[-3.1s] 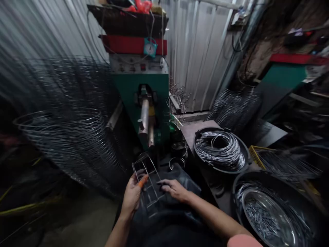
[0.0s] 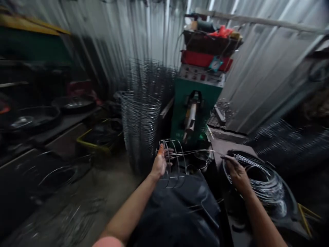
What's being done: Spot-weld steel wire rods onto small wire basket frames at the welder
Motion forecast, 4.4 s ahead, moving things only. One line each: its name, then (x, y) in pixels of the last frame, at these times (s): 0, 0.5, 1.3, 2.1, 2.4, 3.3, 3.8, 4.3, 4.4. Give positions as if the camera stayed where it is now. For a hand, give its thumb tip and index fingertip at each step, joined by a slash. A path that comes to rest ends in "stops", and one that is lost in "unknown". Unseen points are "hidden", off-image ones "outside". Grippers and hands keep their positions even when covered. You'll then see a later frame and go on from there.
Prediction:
small round wire basket frame: (172, 163) (160, 167) (164, 173) (176, 157) (176, 154) stops
pair of curved steel wire rods: (199, 152) (179, 164) (197, 150) (189, 150) (188, 147) (189, 145) (189, 146) (191, 145) (193, 145)
left hand: (161, 144)/(172, 151) (172, 159)/(169, 160) (166, 175)/(164, 174) (177, 150)/(174, 150) (178, 147)/(174, 147) (178, 144)/(174, 145) stops
right hand: (227, 162)/(222, 158) (188, 165)/(185, 167) (201, 150)/(200, 149) (191, 148)/(190, 149) (190, 144)/(190, 146) (191, 143)/(190, 144) (191, 142)/(190, 144) (193, 146)/(192, 145) (189, 149)/(188, 149)

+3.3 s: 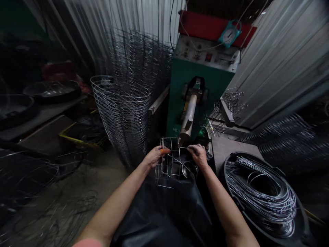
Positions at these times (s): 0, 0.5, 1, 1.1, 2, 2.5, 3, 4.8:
small round wire basket frame: (168, 163) (167, 162) (168, 163) (168, 163) (169, 157) (168, 157) (168, 154) (142, 188)
pair of curved steel wire rods: (186, 152) (185, 152) (188, 152) (190, 153) (190, 148) (189, 148) (189, 145) (180, 174)
left hand: (171, 151)/(167, 150) (171, 151)/(167, 150) (171, 151)/(168, 150) (171, 151)/(167, 150) (171, 146)/(166, 147) (172, 146)/(167, 147) (173, 142)/(168, 143) (139, 172)/(143, 173)
right hand: (188, 148)/(187, 149) (188, 147)/(187, 149) (190, 154)/(189, 152) (184, 159)/(183, 157) (193, 153)/(192, 153) (192, 152)/(190, 152) (191, 148)/(190, 148) (206, 183)/(204, 178)

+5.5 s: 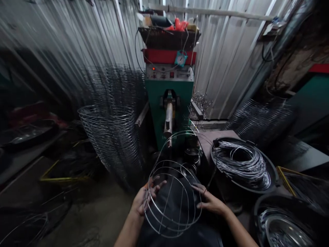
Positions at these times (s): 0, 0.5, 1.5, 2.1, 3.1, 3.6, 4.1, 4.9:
small round wire basket frame: (172, 200) (172, 187) (163, 185) (162, 170) (165, 161) (164, 160) (164, 159) (163, 155)
pair of curved steel wire rods: (188, 133) (207, 166) (179, 170) (174, 157) (175, 147) (176, 146) stops
left hand: (151, 181)/(158, 176) (152, 183)/(163, 183) (162, 186)/(157, 180) (159, 163)/(156, 162) (162, 153)/(159, 152) (162, 151)/(159, 151) (162, 151)/(158, 150) (160, 146)/(156, 146)
right hand: (200, 203)/(194, 185) (196, 206)/(191, 204) (184, 167)/(183, 162) (173, 154)/(172, 155) (174, 145)/(174, 146) (175, 144)/(175, 144) (176, 147)/(180, 148) (173, 143)/(177, 144)

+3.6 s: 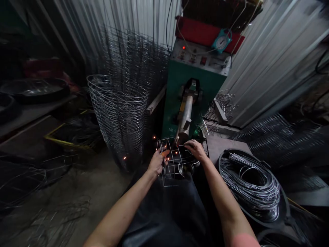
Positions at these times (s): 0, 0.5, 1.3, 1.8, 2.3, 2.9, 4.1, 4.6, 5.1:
small round wire basket frame: (170, 161) (170, 160) (170, 154) (170, 156) (169, 155) (148, 177) (167, 231) (168, 226) (169, 224)
pair of curved steel wire rods: (187, 148) (186, 148) (186, 145) (186, 145) (186, 146) (185, 169) (200, 141) (181, 148) (181, 148)
left hand: (171, 150)/(166, 148) (170, 151)/(165, 147) (169, 144)/(164, 142) (170, 143)/(165, 142) (168, 144)/(164, 141) (131, 172)/(138, 160) (179, 148)/(183, 138) (173, 148)/(175, 146) (172, 152)/(176, 149)
right hand: (186, 146)/(185, 145) (186, 149)/(189, 152) (183, 143)/(187, 145) (184, 143)/(187, 145) (184, 143)/(186, 146) (204, 177)/(202, 170) (221, 155)/(213, 147) unknown

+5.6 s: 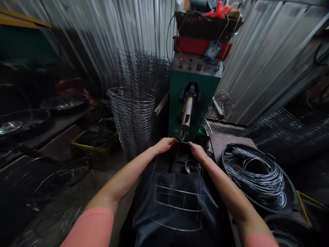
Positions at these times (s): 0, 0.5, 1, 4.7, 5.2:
small round wire basket frame: (178, 206) (176, 201) (176, 198) (164, 198) (165, 192)
pair of curved steel wire rods: (182, 142) (182, 140) (181, 140) (176, 139) (182, 145)
left hand: (174, 144)/(178, 142) (172, 143)/(177, 139) (174, 140)/(177, 139) (138, 197)/(143, 192) unknown

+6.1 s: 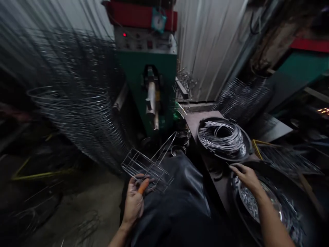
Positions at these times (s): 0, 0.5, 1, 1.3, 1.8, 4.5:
small round wire basket frame: (147, 171) (139, 171) (142, 161) (141, 159) (140, 156) (143, 166)
pair of curved steel wire rods: (169, 141) (159, 138) (158, 132) (157, 130) (155, 129) (162, 135)
short steel wire piece: (230, 166) (162, 141) (159, 133) (157, 131) (156, 129) hidden
left hand: (147, 180)/(142, 177) (140, 179)/(136, 176) (139, 165)/(136, 163) (138, 161)/(135, 159) (139, 156)/(135, 155) (135, 169)/(132, 165)
right hand: (229, 168)/(227, 168) (162, 141)/(165, 146) (160, 133)/(162, 138) (158, 131)/(160, 136) (157, 128)/(158, 132) unknown

